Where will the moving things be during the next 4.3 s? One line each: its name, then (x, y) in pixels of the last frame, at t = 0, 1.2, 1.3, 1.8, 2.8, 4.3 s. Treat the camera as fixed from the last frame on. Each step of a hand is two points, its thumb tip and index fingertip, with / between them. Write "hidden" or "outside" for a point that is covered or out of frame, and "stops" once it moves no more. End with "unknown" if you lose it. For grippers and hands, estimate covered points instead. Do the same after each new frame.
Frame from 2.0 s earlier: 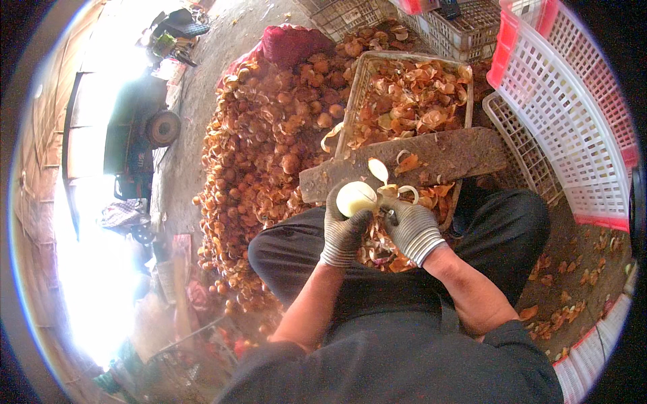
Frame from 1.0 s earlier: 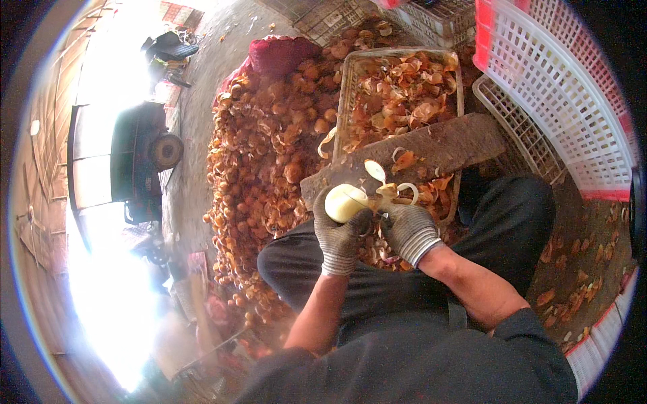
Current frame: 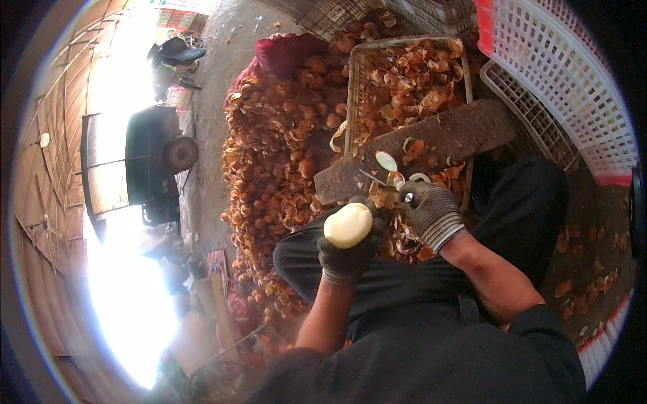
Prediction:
curved-blade knife: (384, 184) (412, 155) (421, 152) (414, 160) (402, 155) (407, 157)
left hand: (317, 239)/(357, 202) outside outside (254, 217)/(253, 212) (349, 234)/(346, 232) (294, 186)/(300, 182)
right hand: (405, 199)/(405, 196) (411, 181)/(404, 184) (417, 178)/(410, 181) (416, 193)/(408, 190) (402, 182)/(400, 179) (400, 181)/(402, 179)

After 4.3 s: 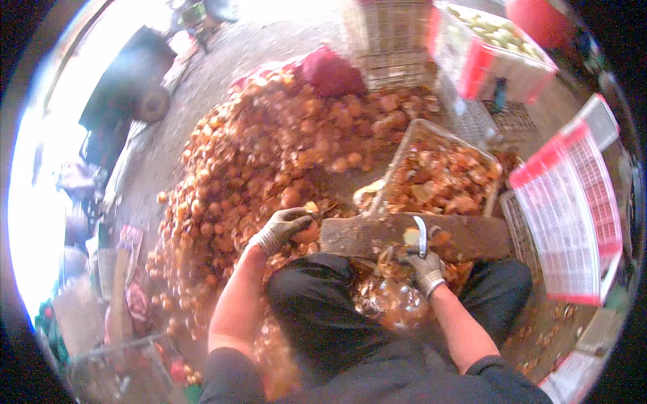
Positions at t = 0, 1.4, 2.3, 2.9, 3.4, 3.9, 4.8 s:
curved-blade knife: (423, 238) (404, 259) (398, 256) (395, 255) (390, 256) (388, 253) (384, 255)
brown-skinned onion: (304, 230) (382, 237) (388, 245) (388, 245) (387, 244) (364, 229) (382, 246)
left hand: (309, 220)/(313, 217) (385, 240)/(382, 223) (392, 250)/(383, 231) (391, 250)/(382, 232) (390, 245)/(384, 237) (368, 212)/(376, 217) (383, 259)/(377, 235)
right hand: (408, 257)/(407, 255) (402, 276)/(402, 273) (394, 269)/(396, 273) (394, 272)/(397, 273) (384, 272)/(387, 274) (392, 280)/(392, 279) (384, 287)/(383, 284)

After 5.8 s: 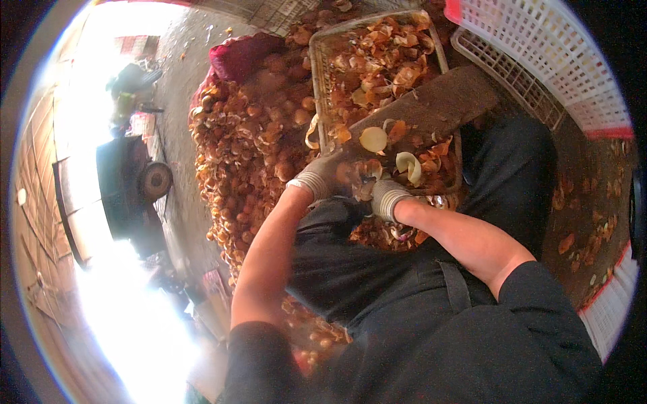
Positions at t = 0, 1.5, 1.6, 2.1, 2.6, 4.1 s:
curved-blade knife: hidden (363, 168) (365, 168) (370, 164) (395, 127) (398, 115)
brown-skinned onion: (345, 172) (356, 192) (360, 192) (367, 196) (358, 184) (359, 190)
left hand: (346, 175)/(348, 159) (377, 203)/(357, 178) (378, 204)/(356, 178) (386, 211)/(369, 186) (377, 202)/(363, 167) (378, 208)/(361, 174)
right hand: (377, 202)/(378, 198) (369, 193)/(376, 190) (369, 193)/(376, 190) (372, 184)/(383, 185) (387, 160)/(384, 159) (394, 149)/(394, 152)

